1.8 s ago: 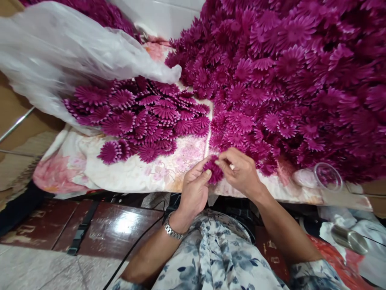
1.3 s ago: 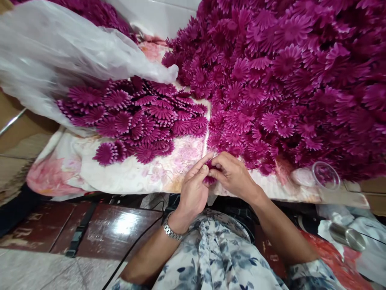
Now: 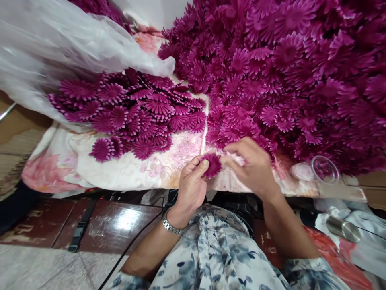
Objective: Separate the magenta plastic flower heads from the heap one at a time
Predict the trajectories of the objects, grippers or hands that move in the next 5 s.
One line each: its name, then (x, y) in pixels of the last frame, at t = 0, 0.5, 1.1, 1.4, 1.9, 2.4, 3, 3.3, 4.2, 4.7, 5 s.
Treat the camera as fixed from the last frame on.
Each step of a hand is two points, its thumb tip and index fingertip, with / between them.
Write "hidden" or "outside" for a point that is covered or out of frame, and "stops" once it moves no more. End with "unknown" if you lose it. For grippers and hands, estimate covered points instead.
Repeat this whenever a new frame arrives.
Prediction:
stack of magenta flower heads: (212, 165) (216, 166) (211, 167) (212, 166) (212, 167) (212, 167) (214, 169) (215, 167) (216, 170) (212, 182) (211, 183)
magenta flower head: hidden hidden hidden hidden hidden (243, 143) (245, 131) (245, 131) hidden hidden hidden
left hand: (210, 160)/(209, 158) (217, 165)/(214, 162) (216, 166)/(213, 159) (212, 164)/(209, 163) (216, 168)/(213, 162) (212, 167)/(208, 164) (217, 168)/(213, 165) (214, 165)/(212, 163) (215, 166)/(214, 167) (204, 178)/(212, 175) (204, 177)/(212, 175)
right hand: (226, 154)/(229, 151) (230, 151)/(230, 155) (216, 163)/(216, 168) (236, 151)/(233, 155) (213, 166)/(216, 169) (249, 142)/(246, 142) (222, 161)/(221, 165) (244, 145)/(249, 138) (237, 161)/(235, 159) unknown

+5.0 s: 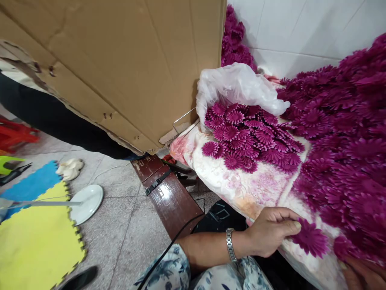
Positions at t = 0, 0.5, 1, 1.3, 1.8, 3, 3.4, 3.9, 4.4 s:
stack of magenta flower heads: (309, 238) (311, 233) (328, 226) (329, 229) (332, 234) (326, 241) (335, 248) (341, 251) (320, 238)
left hand: (312, 228)/(304, 228) (313, 225)/(305, 222) (328, 223)/(318, 216) (329, 222)/(320, 218) (343, 240)/(331, 229) (332, 236)/(324, 222) (350, 251)/(327, 229) (355, 261)/(334, 232) (336, 252)/(327, 241)

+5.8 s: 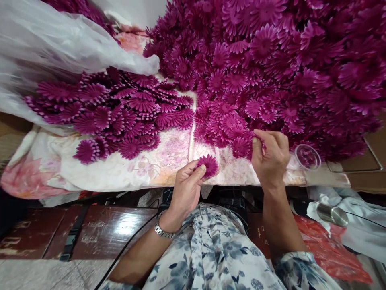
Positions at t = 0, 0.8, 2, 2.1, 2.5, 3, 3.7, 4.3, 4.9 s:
stack of magenta flower heads: (207, 167) (208, 167) (196, 168) (195, 166) (205, 166) (204, 170) (212, 172) (207, 180) (202, 181)
magenta flower head: hidden hidden (203, 164) (214, 159) hidden hidden hidden hidden hidden
left hand: (210, 164)/(209, 163) (208, 166)/(208, 170) (194, 164)/(195, 164) (194, 164)/(194, 163) (203, 167)/(203, 162) (211, 175)/(209, 168) (211, 175)/(208, 173) (206, 182)/(202, 185) (208, 183)/(202, 186)
right hand: (257, 141)/(254, 133) (242, 146)/(239, 143) (213, 163)/(210, 164) (222, 157)/(220, 156) (233, 143)/(233, 133) (212, 167)/(214, 170) (212, 177)/(217, 178) (208, 183)/(208, 185) (211, 183)/(211, 183)

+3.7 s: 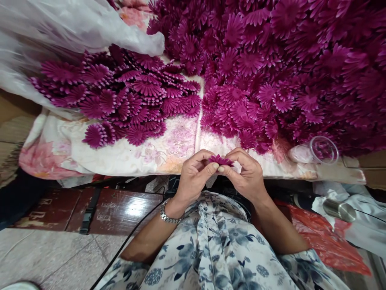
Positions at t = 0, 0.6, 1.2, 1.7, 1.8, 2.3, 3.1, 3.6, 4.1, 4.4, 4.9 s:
stack of magenta flower heads: (220, 161) (214, 169) (210, 169) (207, 165) (206, 164) (201, 161) (219, 158) (224, 160) (224, 152) (228, 156) (224, 156)
left hand: (219, 164)/(216, 161) (214, 170)/(210, 174) (216, 171)/(210, 174) (213, 163)/(211, 166) (213, 162)/(213, 164) (207, 158)/(208, 160) (221, 157)/(221, 164) (225, 160)/(223, 158) (225, 152)/(221, 150) (231, 158)/(229, 157) (225, 155)/(223, 157)
right hand: (220, 166)/(225, 167) (215, 171)/(215, 174) (218, 172)/(218, 172) (218, 166)/(215, 164) (217, 165)/(214, 159) (211, 171)/(204, 168) (223, 161)/(224, 162) (233, 158)/(230, 159) (259, 137)/(257, 131) (231, 155)/(231, 157) (229, 156)/(229, 146)

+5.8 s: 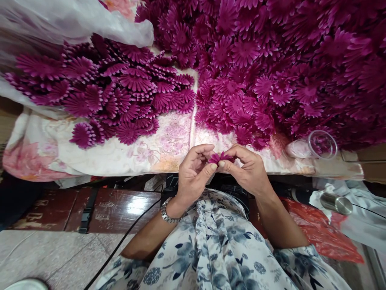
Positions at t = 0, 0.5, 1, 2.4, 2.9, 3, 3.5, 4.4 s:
stack of magenta flower heads: (220, 159) (218, 162) (215, 163) (209, 154) stops
left hand: (217, 165)/(212, 149) (219, 166)/(216, 160) (216, 161)/(211, 162) (206, 149)/(202, 150) (211, 154)/(208, 153) (210, 154)/(208, 152) (209, 157)/(204, 157) (212, 159)/(208, 161)
right hand: (219, 162)/(222, 162) (222, 161)/(225, 168) (221, 159)/(220, 153) (252, 120)/(253, 112) (216, 155)/(213, 158) (217, 155)/(213, 156) (215, 158)/(215, 141) (216, 155)/(220, 166)

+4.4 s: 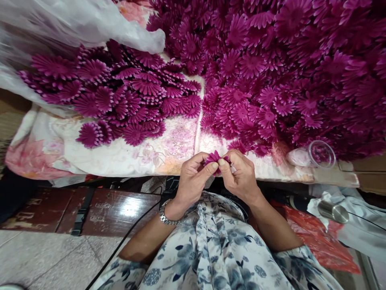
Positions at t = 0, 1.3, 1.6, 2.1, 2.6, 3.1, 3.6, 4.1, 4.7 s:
stack of magenta flower heads: (215, 161) (210, 163) (210, 169) (209, 162) (205, 159) (212, 167) (207, 167) (206, 176) (204, 165)
magenta flower head: hidden hidden hidden (236, 146) (212, 145) stops
left hand: (219, 163)/(215, 165) (213, 160)/(209, 167) (217, 160)/(211, 174) (211, 163)/(210, 170) (211, 157)/(206, 165) (213, 163)/(210, 174) (211, 163)/(208, 171) (211, 166)/(207, 181) (206, 158)/(209, 152)
right hand: (222, 160)/(225, 171) (222, 170)/(223, 169) (223, 166)/(225, 163) (233, 142)/(232, 146) (218, 161)/(218, 152) (215, 165)/(217, 167) (220, 162)/(215, 161) (213, 171)/(216, 173) (231, 155)/(228, 158)

